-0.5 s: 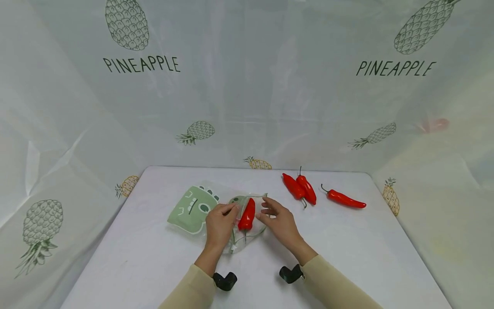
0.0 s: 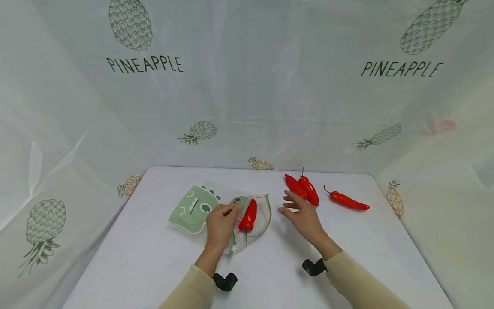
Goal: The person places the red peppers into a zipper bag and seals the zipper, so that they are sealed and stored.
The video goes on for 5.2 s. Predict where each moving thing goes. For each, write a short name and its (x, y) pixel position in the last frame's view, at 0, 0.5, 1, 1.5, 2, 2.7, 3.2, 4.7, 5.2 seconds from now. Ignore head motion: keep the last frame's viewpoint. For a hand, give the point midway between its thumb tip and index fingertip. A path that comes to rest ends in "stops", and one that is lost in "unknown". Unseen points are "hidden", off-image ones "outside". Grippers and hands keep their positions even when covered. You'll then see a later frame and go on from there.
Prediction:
long red pepper: (348, 201) (348, 201) (348, 201) (348, 201) (344, 198) (340, 214) (339, 215) (312, 211) (294, 218)
right hand: (284, 202) (317, 194) (343, 191) (353, 192) (349, 195) (343, 205) (341, 207) (316, 200) (296, 207)

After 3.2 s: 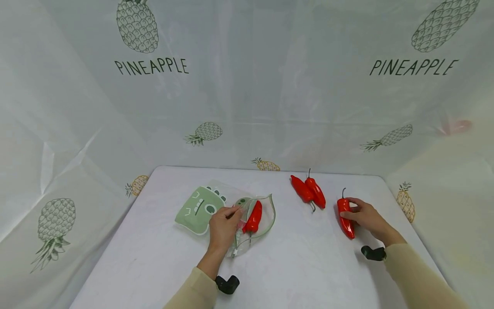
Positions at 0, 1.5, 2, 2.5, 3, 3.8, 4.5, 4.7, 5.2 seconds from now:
long red pepper: (346, 218) (318, 213) (299, 220) (271, 238) (262, 224) (253, 223) stops
left hand: (241, 211) (242, 207) (243, 206) (246, 206) stops
right hand: (349, 210) (323, 202) (302, 209) (270, 227) (262, 214) (256, 216) (257, 219) (259, 215) (270, 211)

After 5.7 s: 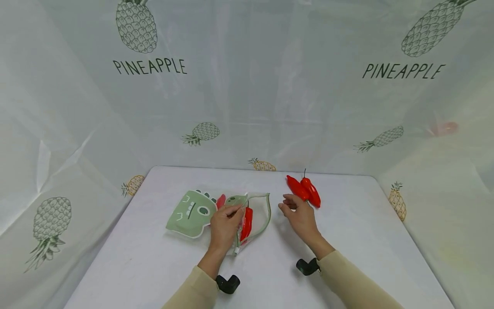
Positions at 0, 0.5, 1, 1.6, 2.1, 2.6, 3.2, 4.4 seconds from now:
red pepper: (297, 188) (297, 188) (297, 188) (297, 188) (296, 187) (296, 188) (290, 196) (287, 200)
right hand: (283, 203) (299, 193) (304, 189) (304, 182) (302, 179) (301, 182) (298, 195) (290, 195)

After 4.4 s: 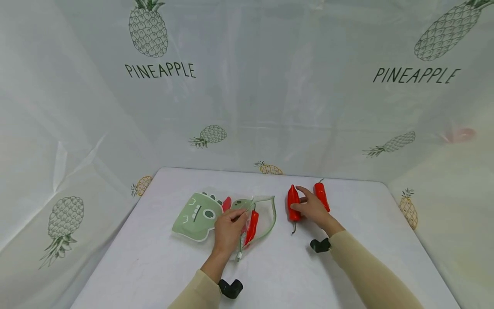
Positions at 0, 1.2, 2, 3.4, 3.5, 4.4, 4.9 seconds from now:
red pepper: (293, 204) (293, 206) (291, 210) (270, 225) (268, 224) stops
right hand: (296, 199) (296, 201) (295, 204) (271, 220) stops

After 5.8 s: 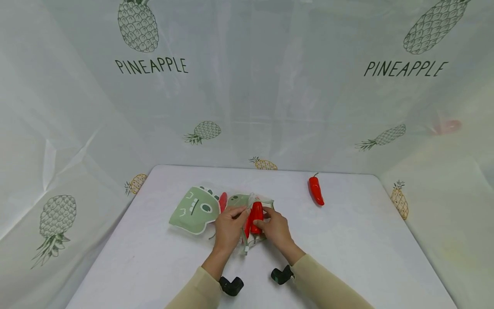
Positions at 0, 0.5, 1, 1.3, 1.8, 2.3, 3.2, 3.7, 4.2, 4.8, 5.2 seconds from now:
right hand: (259, 218) (265, 214) (275, 207) (284, 202) (291, 198) (307, 184) (320, 176) (325, 176) (325, 180) (319, 185) (311, 186)

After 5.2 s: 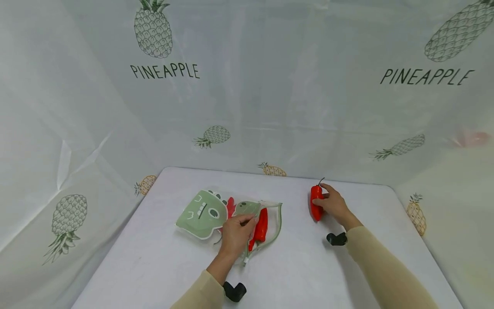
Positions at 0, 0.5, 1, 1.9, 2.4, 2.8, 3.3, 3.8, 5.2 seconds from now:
red pepper: (316, 203) (309, 206) (300, 213) (282, 243) (271, 240) (267, 231) (263, 227) stops
right hand: (321, 195) (314, 197) (305, 203) (280, 233) (270, 227) (268, 220) (265, 216) (261, 218) (274, 216)

